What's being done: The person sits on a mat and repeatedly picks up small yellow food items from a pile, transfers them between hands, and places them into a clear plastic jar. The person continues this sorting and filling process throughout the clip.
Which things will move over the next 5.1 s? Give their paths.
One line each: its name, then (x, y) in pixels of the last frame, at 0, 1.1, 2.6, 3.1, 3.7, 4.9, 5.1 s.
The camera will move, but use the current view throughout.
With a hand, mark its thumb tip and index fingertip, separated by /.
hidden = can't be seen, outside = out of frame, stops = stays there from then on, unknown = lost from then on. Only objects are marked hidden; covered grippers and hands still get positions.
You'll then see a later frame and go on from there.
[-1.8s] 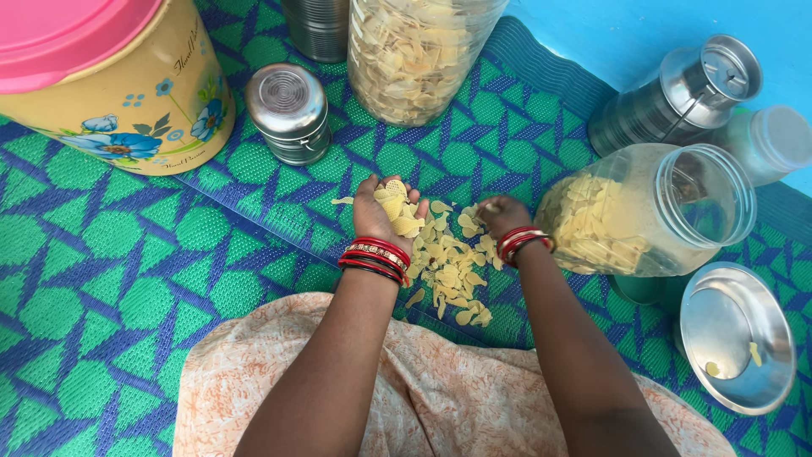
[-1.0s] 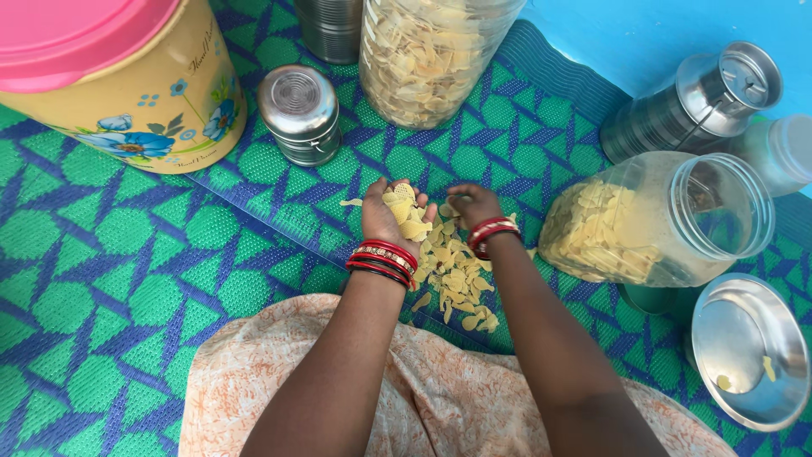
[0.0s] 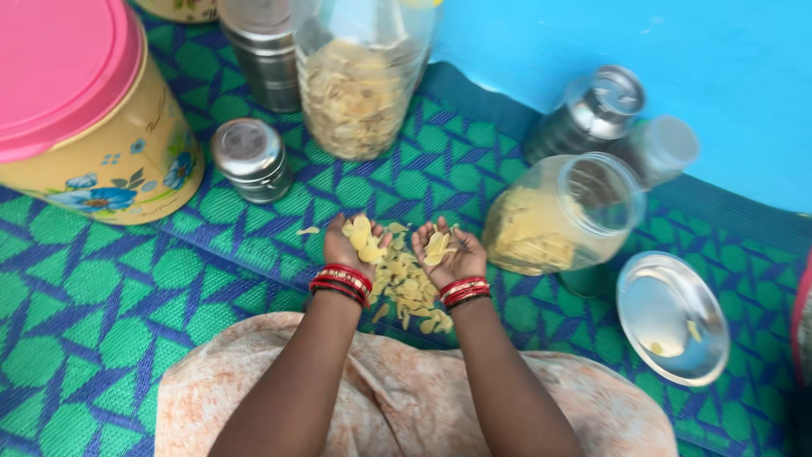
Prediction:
left hand: (338, 218)/(360, 219) (374, 193)/(405, 194) (328, 228)/(352, 238) (337, 236)/(360, 247) (340, 235)/(363, 247) (350, 239)/(372, 247) (349, 239)/(373, 247)
right hand: (458, 228)/(442, 220) (503, 226)/(495, 229) (476, 267)/(468, 265) (553, 281)/(546, 274) (526, 278)/(532, 280) (432, 305)/(450, 269) (437, 299)/(448, 288)

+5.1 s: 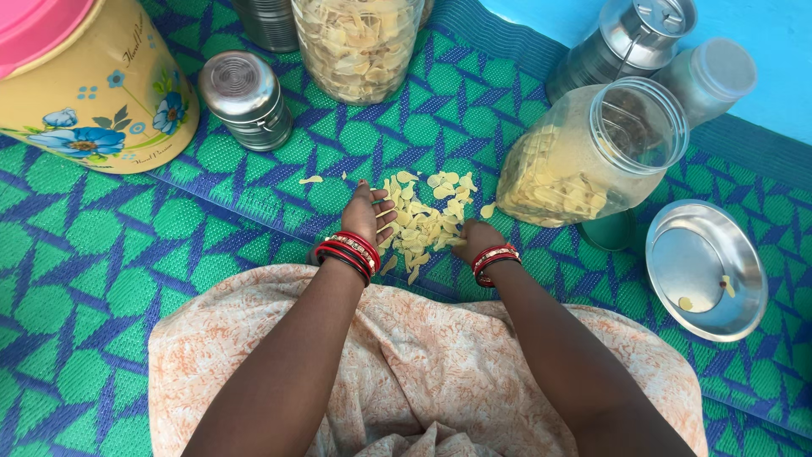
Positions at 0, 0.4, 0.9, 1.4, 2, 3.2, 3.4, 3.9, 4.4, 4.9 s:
pile of yellow dried chips: (425, 221) (425, 221) (425, 221) (421, 221) (416, 220) (415, 205) (407, 214) stops
left hand: (361, 185)/(387, 194) (366, 185)/(391, 197) (368, 187)/(391, 196) (367, 188)/(390, 199) (367, 191)/(391, 199) (365, 189)/(384, 197) (365, 190)/(383, 196) (363, 189)/(384, 196) (409, 192)/(408, 198) (395, 194)/(397, 192)
right hand: (456, 252)/(467, 241) (467, 212)/(469, 215) (649, 135)/(688, 100) (435, 239)/(453, 184) (431, 238)/(432, 219) (406, 274)/(396, 218) (418, 243)/(418, 196) (428, 222)/(432, 215) (425, 214)/(422, 214) (437, 202)/(432, 199)

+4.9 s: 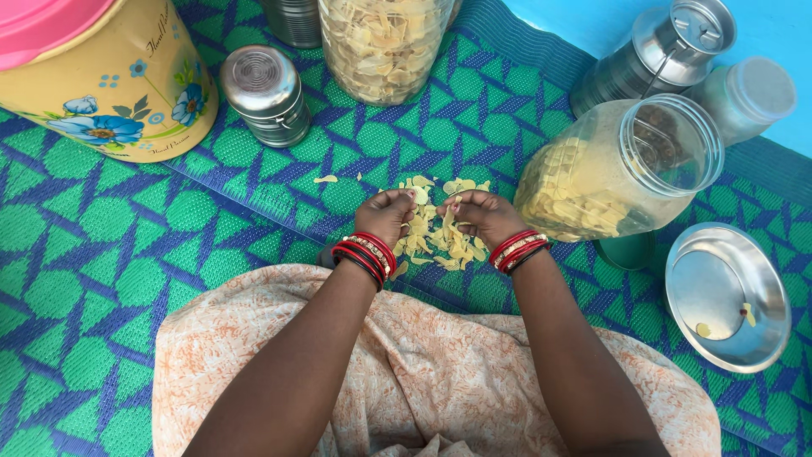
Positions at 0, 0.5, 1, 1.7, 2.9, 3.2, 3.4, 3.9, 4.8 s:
pile of yellow dried chips: (436, 231) (436, 231) (436, 231) (436, 231) (436, 231) (411, 219) (401, 210) (407, 226) (418, 234)
handful of yellow dried chips: hidden hidden hidden hidden (374, 192) (350, 180) (355, 185) (358, 190) (366, 197)
left hand: (411, 197)/(414, 195) (413, 201)/(409, 194) (399, 195)/(396, 196) (331, 165)/(351, 170) (349, 159)/(370, 167) (317, 146)/(339, 150) (321, 151)/(343, 156) (324, 159)/(347, 162) (332, 168)/(352, 169)
right hand: (454, 207)/(448, 204) (459, 202)/(452, 202) (432, 267)/(442, 249) (408, 241)/(413, 228) (484, 236)/(501, 215) (453, 213)/(451, 197) (399, 230)/(398, 193) (406, 220)/(406, 204) (397, 172)/(391, 167)

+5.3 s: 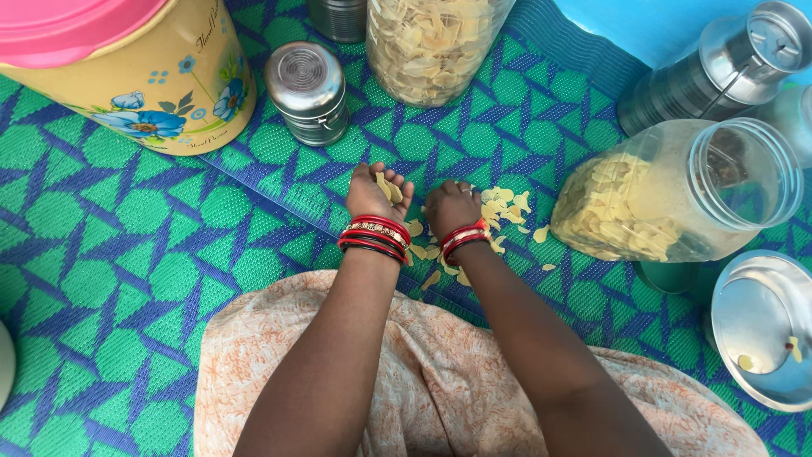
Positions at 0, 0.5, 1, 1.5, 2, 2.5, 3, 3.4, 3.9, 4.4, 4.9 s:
pile of yellow dried chips: (476, 228) (477, 220) (468, 245) (463, 235) (472, 255) stops
handful of yellow dried chips: (388, 189) (394, 190) (434, 211) (427, 207) (430, 205) (427, 208) (426, 209) (426, 212) stops
left hand: (362, 165)/(379, 167) (366, 165)/(386, 168) (410, 177)/(429, 184) (406, 172)/(421, 177) (414, 164)/(420, 164) (406, 172)/(417, 175) (400, 175)/(415, 179) (402, 176)/(418, 181) (406, 177)/(420, 182) stops
right hand: (430, 210)/(431, 204) (415, 239)/(426, 230) (457, 191)/(456, 185) (447, 251)/(482, 194) (483, 229)/(492, 209) (521, 218)/(522, 195) (494, 234)/(479, 216) (517, 213)/(518, 212) (500, 215)/(502, 198) (480, 206)/(484, 194) (503, 227)/(495, 204)

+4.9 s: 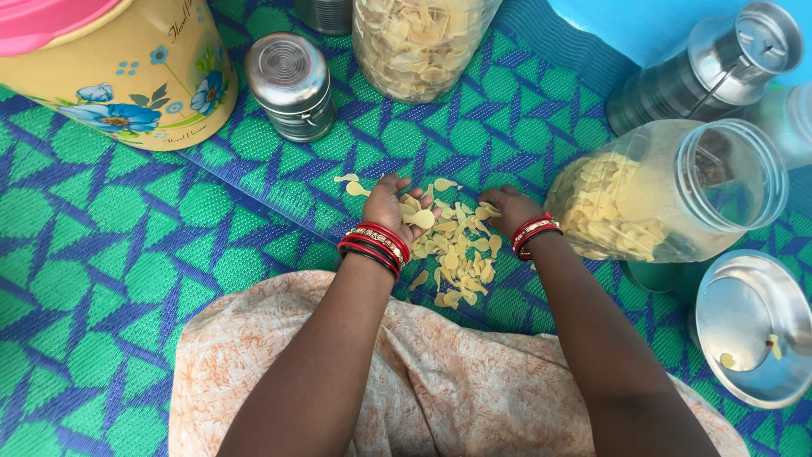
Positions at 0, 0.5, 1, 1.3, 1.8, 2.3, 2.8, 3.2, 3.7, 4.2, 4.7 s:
pile of yellow dried chips: (459, 248) (459, 248) (459, 248) (459, 248) (459, 248) (459, 248) (459, 248) (459, 248) (459, 248) (454, 234) (462, 230)
handful of yellow dried chips: (416, 213) (417, 216) (425, 213) (413, 209) (412, 209) (413, 209) (412, 213) (422, 211) (415, 201) (406, 198) (401, 197)
left hand: (395, 176)/(407, 182) (393, 185)/(411, 189) (414, 183)/(431, 191) (398, 178)/(413, 186) (397, 179)/(411, 185) (397, 181)/(412, 186) (395, 184)/(412, 188) (411, 176)/(436, 185) (401, 173)/(423, 171) (387, 169)/(412, 168) (381, 167)/(405, 167)
right hand: (490, 225)/(482, 202) (479, 221)/(491, 212) (474, 186)/(478, 177) (474, 228)/(475, 211) (465, 242)/(469, 235) (445, 263)/(462, 246) (446, 215)/(453, 220) (447, 186)/(452, 177) (454, 324)/(446, 319) (463, 242)/(458, 225) (428, 245)/(429, 228)

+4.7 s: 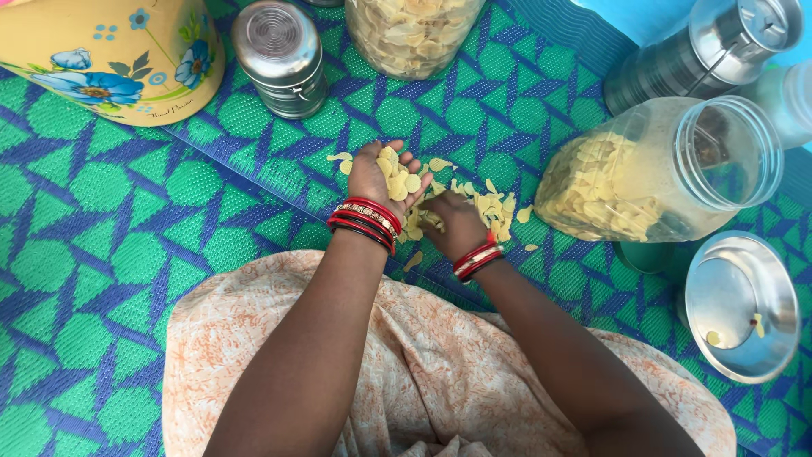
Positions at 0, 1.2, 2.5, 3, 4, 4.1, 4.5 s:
right hand: (422, 226)/(424, 208) (445, 182)/(452, 180) (490, 234)/(498, 196) (482, 212)/(476, 205) (491, 188)/(482, 182) (475, 191)/(462, 185) (430, 200)/(444, 196)

